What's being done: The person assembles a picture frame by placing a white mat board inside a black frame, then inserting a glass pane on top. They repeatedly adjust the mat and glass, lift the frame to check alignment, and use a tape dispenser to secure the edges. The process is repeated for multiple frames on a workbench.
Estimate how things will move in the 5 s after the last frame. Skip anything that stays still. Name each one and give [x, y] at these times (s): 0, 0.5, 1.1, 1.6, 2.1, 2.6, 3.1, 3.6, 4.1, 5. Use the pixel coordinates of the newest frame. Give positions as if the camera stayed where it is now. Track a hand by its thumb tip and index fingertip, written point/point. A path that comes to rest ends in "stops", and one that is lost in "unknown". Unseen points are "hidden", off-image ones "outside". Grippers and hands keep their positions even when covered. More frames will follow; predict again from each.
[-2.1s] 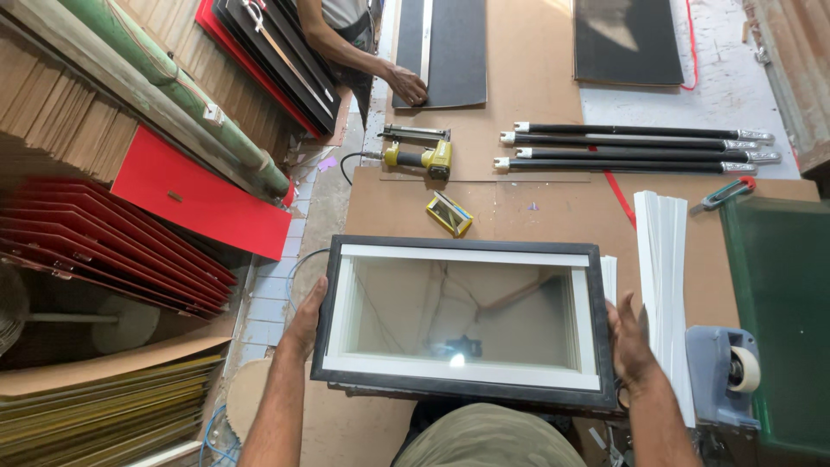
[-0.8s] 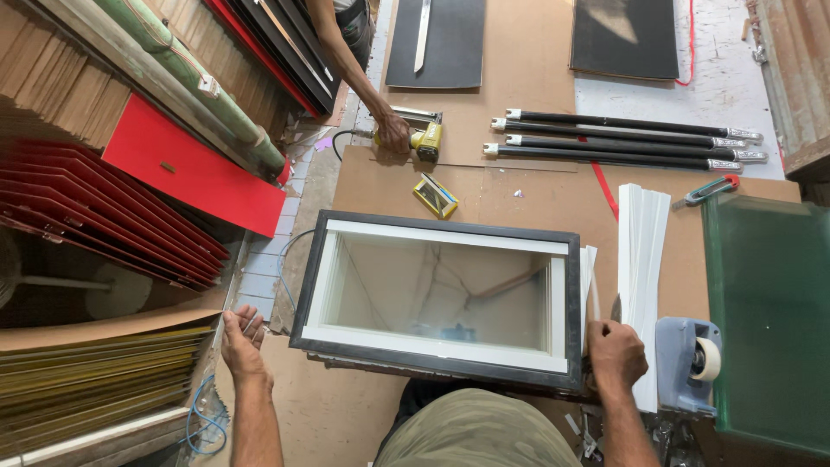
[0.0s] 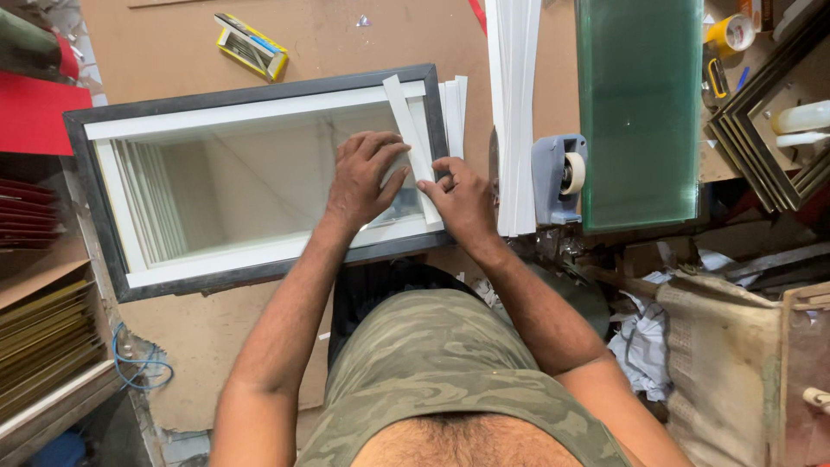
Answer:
short white mat strip: [412, 149] [433, 155] [436, 156] [438, 157] [436, 156] [437, 159] [436, 160] [433, 160] [424, 163] [425, 162]
left hand: [405, 172]/[404, 149] [426, 189]/[424, 150] [430, 196]/[422, 152] [426, 213]/[425, 154] [424, 233]/[425, 154] [427, 235]/[427, 154] [426, 236]/[427, 155] [425, 236]/[425, 156] [425, 234]/[426, 155] [419, 227]/[423, 146]
right hand: [420, 185]/[437, 169] [434, 195]/[457, 196] [576, 204]/[573, 208] [581, 216]/[572, 221] [556, 231]/[558, 235] [450, 222]/[466, 185] [450, 225]/[468, 186] [459, 208]/[455, 202] [431, 229]/[431, 200] [483, 206]/[502, 190]

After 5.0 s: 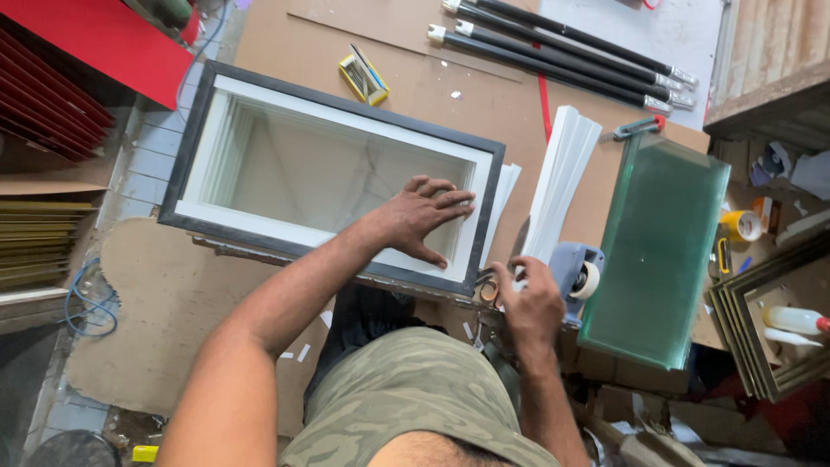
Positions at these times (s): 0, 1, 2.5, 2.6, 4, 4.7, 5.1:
short white mat strip: hidden hidden hidden hidden [531, 208] [458, 214] [410, 216]
left hand: [437, 272]/[468, 207] [451, 270]/[473, 212] [475, 186]/[467, 149] [474, 185]/[467, 148] [483, 190]/[494, 152] [463, 210]/[466, 205] [408, 209]/[412, 208]
right hand: [498, 276]/[520, 270] [574, 320]/[571, 325] [483, 136]/[494, 111] [478, 134]/[490, 111] [512, 235]/[513, 238] [577, 303]/[574, 311] [583, 312]/[573, 314]

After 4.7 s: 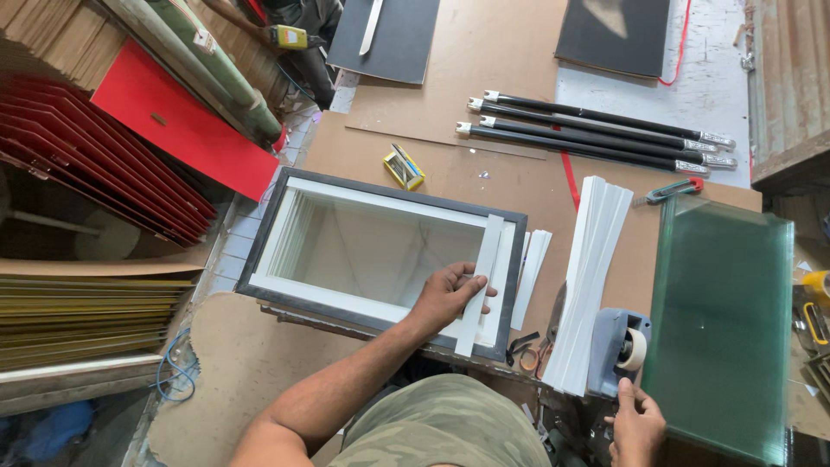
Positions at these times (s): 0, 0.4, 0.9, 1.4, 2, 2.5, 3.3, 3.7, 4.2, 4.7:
short white mat strip: [480, 285] [436, 288] [340, 265] [262, 237] [246, 227] [247, 228] [257, 233] [263, 235] [261, 234] [253, 231]
left hand: [483, 281]/[488, 276] [433, 281]/[439, 281] [336, 261]/[332, 247] [263, 233]/[255, 216] [236, 250]/[245, 220] [232, 259]/[244, 221] [235, 278]/[253, 226] [241, 280]/[260, 229] [241, 277]/[257, 225] [235, 274]/[252, 219]
right hand: [627, 379]/[626, 388] [636, 388]/[625, 391] [615, 402]/[621, 411] [502, 414]/[505, 424] [341, 398]/[346, 406] [274, 343]/[278, 344] [199, 286]/[205, 274] [206, 272]/[218, 263] [218, 277]/[233, 261] [239, 282]/[265, 274]

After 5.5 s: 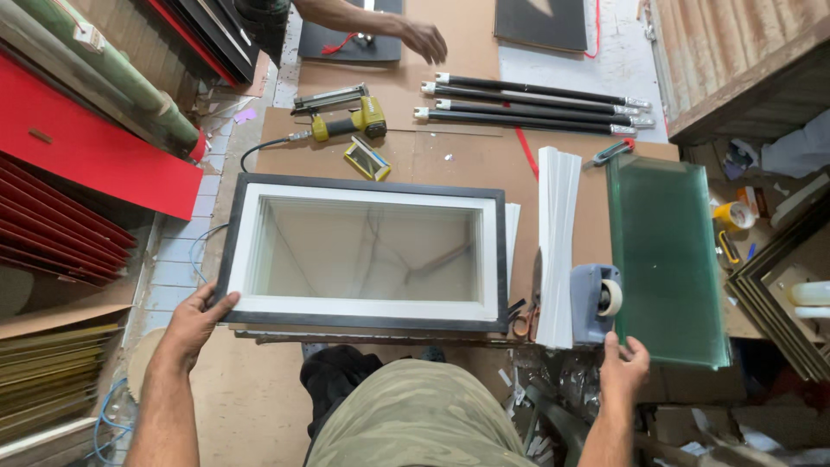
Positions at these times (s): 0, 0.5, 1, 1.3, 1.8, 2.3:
left hand: [237, 291]/[227, 275] [76, 381]/[124, 331] [117, 326]/[147, 288] [176, 245]/[190, 238] [282, 208]/[266, 196] [285, 209]/[242, 186]
right hand: [610, 330]/[627, 335] [612, 318]/[605, 325] [606, 331]/[601, 338] [603, 339]/[607, 344] [601, 315]/[601, 319] [329, 196]/[330, 166]

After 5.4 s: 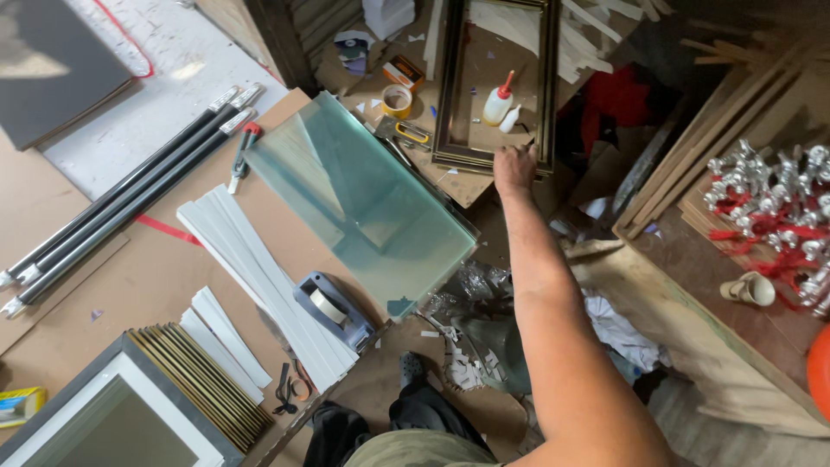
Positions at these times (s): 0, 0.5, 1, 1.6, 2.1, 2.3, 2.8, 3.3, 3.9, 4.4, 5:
black and gold picture frame: [497, 71] [375, 136] [152, 255] outside outside outside outside stops
clear glass pane: [361, 205] [361, 205] [361, 205] [361, 205] [361, 205] [361, 205] [361, 205] [361, 203] [361, 202] [364, 202] [378, 197]

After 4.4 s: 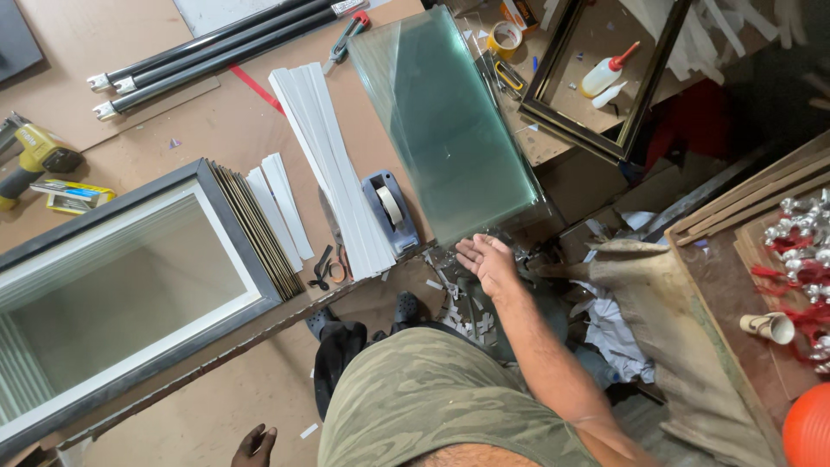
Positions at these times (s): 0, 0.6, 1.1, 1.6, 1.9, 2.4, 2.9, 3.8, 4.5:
black and gold picture frame: [110, 305] [110, 305] [110, 305] [110, 305] [110, 305] [110, 305] [110, 305] [121, 294] [125, 286]
clear glass pane: [447, 126] [476, 119] [413, 168] [175, 279] [94, 314] [107, 312] [106, 310] [139, 292] [145, 280]
left hand: [283, 407]/[264, 405] [267, 406]/[263, 405] [323, 346]/[246, 256] outside outside outside outside outside outside
right hand: [474, 230]/[472, 230] [500, 189]/[506, 199] [458, 281]/[465, 289] [328, 323]/[331, 331] [260, 288]/[259, 277] [226, 274]/[225, 244] [227, 277]/[225, 249] [234, 270]/[230, 245] [233, 271]/[229, 245]

